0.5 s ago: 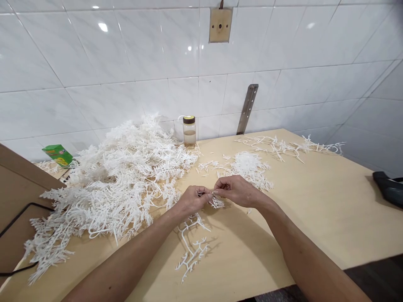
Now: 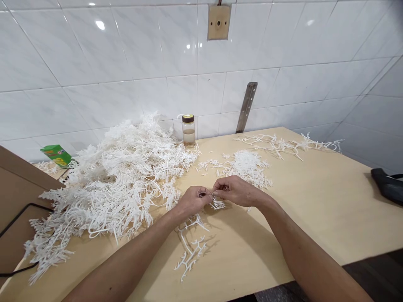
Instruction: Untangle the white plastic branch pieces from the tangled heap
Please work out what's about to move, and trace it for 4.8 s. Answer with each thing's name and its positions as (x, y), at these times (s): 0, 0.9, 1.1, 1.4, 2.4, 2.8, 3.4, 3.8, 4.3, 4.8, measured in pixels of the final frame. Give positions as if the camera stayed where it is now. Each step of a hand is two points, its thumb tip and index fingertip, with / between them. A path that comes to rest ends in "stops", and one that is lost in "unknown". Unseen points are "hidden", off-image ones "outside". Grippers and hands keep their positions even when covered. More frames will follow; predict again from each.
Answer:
left hand: (212, 199)/(211, 202) (215, 201)/(212, 205) (212, 196)/(207, 202) (215, 198)/(210, 202) (208, 193)/(207, 198) (208, 192)/(204, 197) (211, 194)/(208, 200) (212, 188)/(206, 196) (208, 190)/(205, 196) (208, 193)/(203, 198)
right hand: (216, 193)/(216, 197) (217, 197)/(217, 201) (215, 193)/(215, 198) (225, 176)/(223, 178) (214, 192)/(214, 197) (214, 190)/(212, 194) (228, 176)/(226, 177) (212, 189)/(210, 191) (211, 191)/(212, 195) (215, 184)/(213, 188)

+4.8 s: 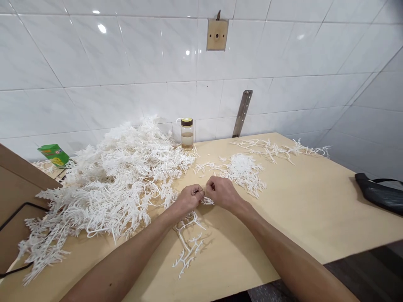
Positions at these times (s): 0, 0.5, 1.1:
right hand: (212, 186)/(210, 190) (210, 185)/(211, 191) (210, 195)/(212, 200)

